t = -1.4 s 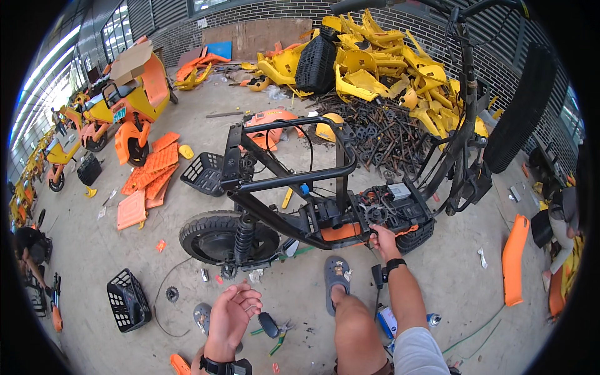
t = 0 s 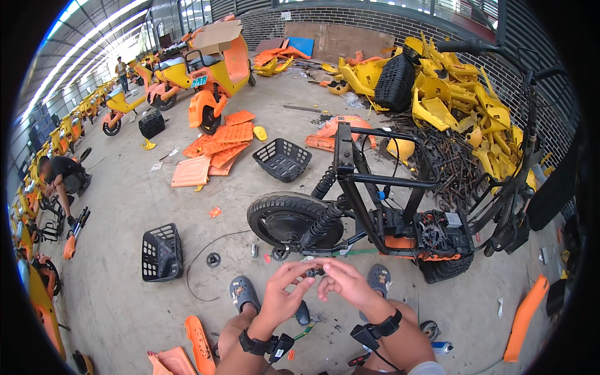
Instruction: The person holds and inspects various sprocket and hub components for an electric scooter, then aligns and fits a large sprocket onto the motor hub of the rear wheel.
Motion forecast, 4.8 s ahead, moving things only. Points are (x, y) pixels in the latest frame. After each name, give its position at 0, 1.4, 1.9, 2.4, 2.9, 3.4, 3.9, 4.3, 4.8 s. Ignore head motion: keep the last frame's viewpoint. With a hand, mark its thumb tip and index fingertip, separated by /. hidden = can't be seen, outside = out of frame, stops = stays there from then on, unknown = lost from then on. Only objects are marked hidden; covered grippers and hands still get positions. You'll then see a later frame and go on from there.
dark metal axle shaft: (310, 274) (314, 271) (315, 273) (319, 270) (310, 272) (308, 273) (307, 270) (303, 273) (308, 257)
left hand: (313, 280)/(315, 267) (309, 272)/(311, 280) (307, 273)/(309, 283) (309, 262)/(314, 282) (301, 262)/(303, 284) (300, 262)/(301, 283) (297, 260)/(295, 282) (291, 255)/(301, 272) (299, 261)/(306, 272)
right hand: (328, 265)/(310, 262) (324, 278)/(320, 265) (325, 272)/(317, 264) (329, 274)/(326, 267) (322, 272)/(316, 263) (317, 270)/(311, 266) (325, 270)/(322, 259) (378, 246)/(368, 251) (429, 244)/(426, 249)

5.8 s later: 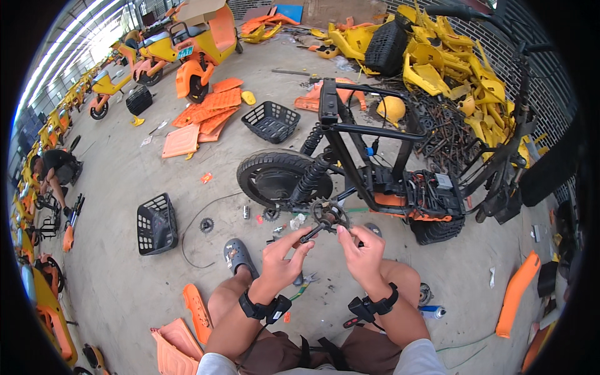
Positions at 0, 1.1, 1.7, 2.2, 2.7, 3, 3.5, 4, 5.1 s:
toothed metal sprocket: (330, 216) (324, 213) (323, 216) (324, 217) (322, 220) (321, 220) (322, 221) (319, 225) (314, 229)
black threaded bearing cup: (326, 225) (321, 221) (318, 222) (317, 223) (317, 226) (316, 227) (318, 230) (311, 231) (313, 247)
left hand: (307, 244)/(308, 228) (305, 240)/(305, 229) (305, 241)/(303, 229) (304, 241)/(303, 232) (303, 242)/(304, 232) (303, 237)/(305, 232) (303, 231)/(306, 228) (298, 232)/(303, 228) (317, 255)/(316, 241)
right hand: (341, 230)/(344, 232) (336, 232)/(339, 228) (334, 234)/(337, 232) (331, 235)/(334, 234) (331, 236)/(334, 233) (331, 237)/(334, 233) (331, 237)/(332, 235) (329, 234)/(328, 238) (321, 235)/(315, 241)

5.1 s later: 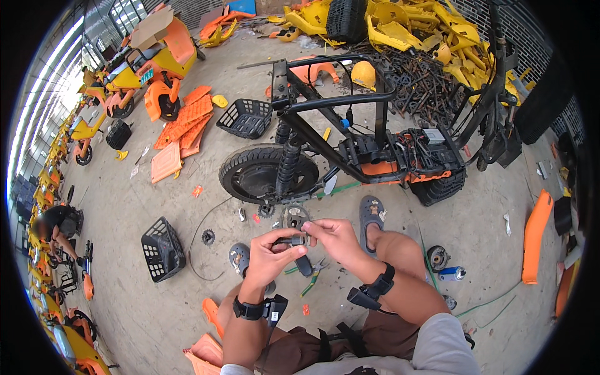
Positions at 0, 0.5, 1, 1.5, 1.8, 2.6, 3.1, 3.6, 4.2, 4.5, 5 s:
toothed metal sprocket: (298, 221) (303, 220) (303, 208) (339, 185) (307, 215) (294, 244) (296, 234) (298, 232) (295, 233) (293, 231) (271, 218)
dark metal axle shaft: (286, 241) (306, 244) (306, 247) (281, 237) (286, 230) (270, 229) hidden hidden hidden hidden hidden
black threaded bearing cup: (300, 240) (317, 239) hidden hidden hidden (329, 252) (326, 245) (325, 245) (323, 243) (323, 243) (331, 223)
left hand: (304, 248)/(301, 234) (314, 250)/(315, 232) (314, 247)/(307, 245) (287, 238)/(286, 237) (293, 233)/(288, 228) (277, 226)/(280, 223) (267, 221)/(286, 228) (293, 239)/(296, 229) (291, 235)/(295, 228) (288, 229)/(290, 223) (265, 219)/(273, 216)
right hand: (306, 226)/(303, 233) (313, 221)/(309, 232) (315, 214)/(319, 219) (350, 190)/(347, 196) (322, 218)/(322, 222) (314, 229)/(309, 243) (314, 222)/(308, 235) (313, 222)/(311, 232) (311, 225)/(310, 233) (310, 221)/(306, 233) (328, 214)/(317, 212)

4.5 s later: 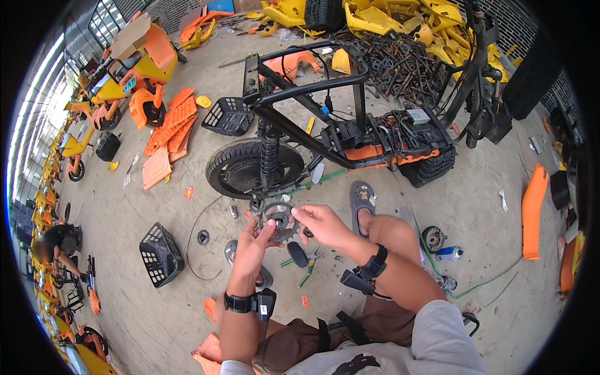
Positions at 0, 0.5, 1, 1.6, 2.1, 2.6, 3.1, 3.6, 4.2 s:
toothed metal sprocket: (277, 222) (256, 212) (252, 212) (259, 212) (275, 216) (272, 218) (274, 218) stops
dark metal axle shaft: hidden hidden hidden (243, 225) (262, 218) (257, 221) (261, 225) (265, 225) hidden
black threaded bearing cup: (308, 232) (315, 212) (293, 214) (290, 211) (282, 216) (278, 220) (280, 221) (285, 218) (279, 219)
left hand: (272, 221)/(275, 215) (249, 213)/(258, 210) (245, 212)/(248, 209) (254, 214)/(252, 210) (271, 214)/(264, 210) (265, 216)/(262, 218) (268, 222)/(262, 217) (273, 227)/(265, 214) (268, 225)/(266, 216)
right hand: (293, 210)/(292, 223) (311, 202)/(301, 201) (291, 211)/(289, 215) (294, 210)/(287, 203) (283, 226)/(286, 208) (280, 228)/(278, 213) (281, 230)/(286, 215) (286, 229)/(287, 214) (280, 230)/(283, 213)

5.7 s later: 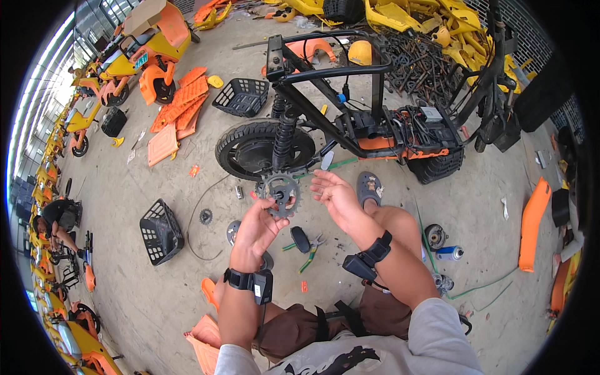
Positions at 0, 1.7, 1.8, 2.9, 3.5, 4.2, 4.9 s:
toothed metal sprocket: (278, 194) (294, 196) (294, 196) (300, 201) (294, 204) (254, 191) (284, 184)
left hand: (271, 200)/(279, 197) (291, 197)/(293, 198) (291, 197)/(293, 198) (300, 200)/(298, 204) (289, 203)/(283, 199) (256, 193)/(252, 192) (282, 184)/(277, 182)
right hand: (320, 191)/(317, 171) (302, 207)/(302, 195) (302, 206)/(302, 195) (311, 200)/(304, 194) (308, 217)/(306, 209) (369, 212)/(370, 216) (347, 160)/(343, 157)

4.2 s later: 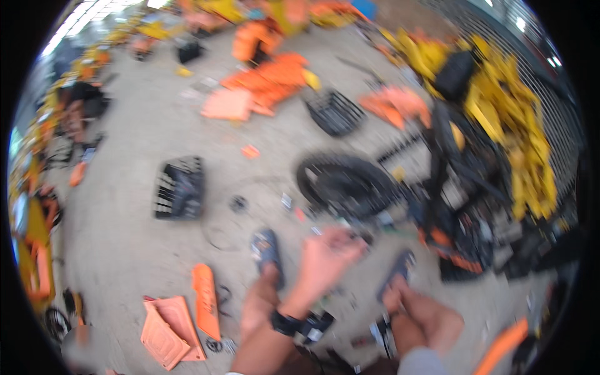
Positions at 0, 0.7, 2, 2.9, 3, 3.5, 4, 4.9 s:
toothed metal sprocket: (356, 238) (378, 243) (378, 256) (381, 258) (382, 258) (384, 256) (382, 262) (384, 265)
left hand: (361, 244)/(349, 236) (382, 244)/(369, 235) (383, 250)/(371, 247) (383, 252)/(374, 248) (383, 252)/(375, 250) (384, 251)/(375, 256) (380, 255)/(370, 263) (383, 258)/(372, 267)
right hand: (387, 283)/(385, 286) (419, 240)/(416, 236) (391, 262)/(395, 251) (392, 260)/(395, 249) (393, 259)/(396, 249) (393, 261)/(395, 251) (393, 266)/(393, 256) (395, 268)/(395, 258)

